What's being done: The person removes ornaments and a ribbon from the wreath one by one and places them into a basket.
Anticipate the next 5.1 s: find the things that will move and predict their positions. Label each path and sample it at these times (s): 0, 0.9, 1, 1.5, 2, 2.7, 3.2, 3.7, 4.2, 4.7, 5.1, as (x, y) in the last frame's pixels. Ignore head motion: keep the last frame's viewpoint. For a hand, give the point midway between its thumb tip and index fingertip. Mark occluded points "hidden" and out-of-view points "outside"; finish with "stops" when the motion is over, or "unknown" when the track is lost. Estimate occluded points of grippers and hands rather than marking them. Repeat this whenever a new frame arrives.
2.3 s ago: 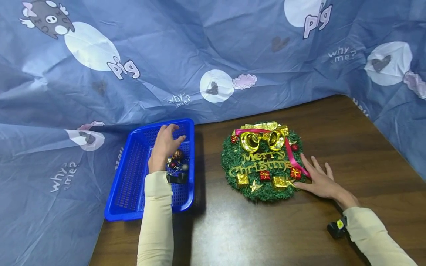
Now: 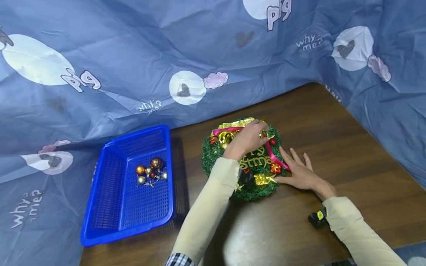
small red ball ornament: (273, 142) (273, 134) (273, 133) (273, 129) (246, 121) (168, 132) (140, 148) (136, 159) (132, 169) (128, 178) (128, 178)
left hand: (264, 135) (271, 141) (272, 139) (271, 130) (244, 123) (168, 134) (140, 148) (124, 171) (123, 173) (131, 156) (176, 126)

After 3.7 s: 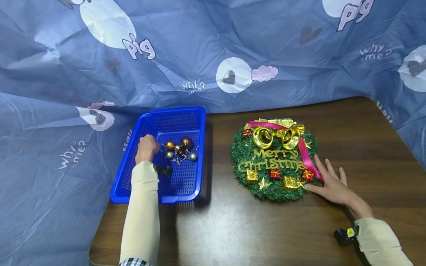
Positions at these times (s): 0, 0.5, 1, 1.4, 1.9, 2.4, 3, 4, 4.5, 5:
small red ball ornament: (170, 137) (163, 145) (157, 153) stops
pink satin ribbon: (301, 142) (301, 142) (301, 142) (301, 142) (301, 142) (309, 142) (311, 135) (263, 112) (186, 103) (162, 130)
left hand: (157, 146) (155, 148) (167, 133) (217, 112) (264, 116) (269, 129) (276, 120) (240, 94) (160, 83) (137, 117)

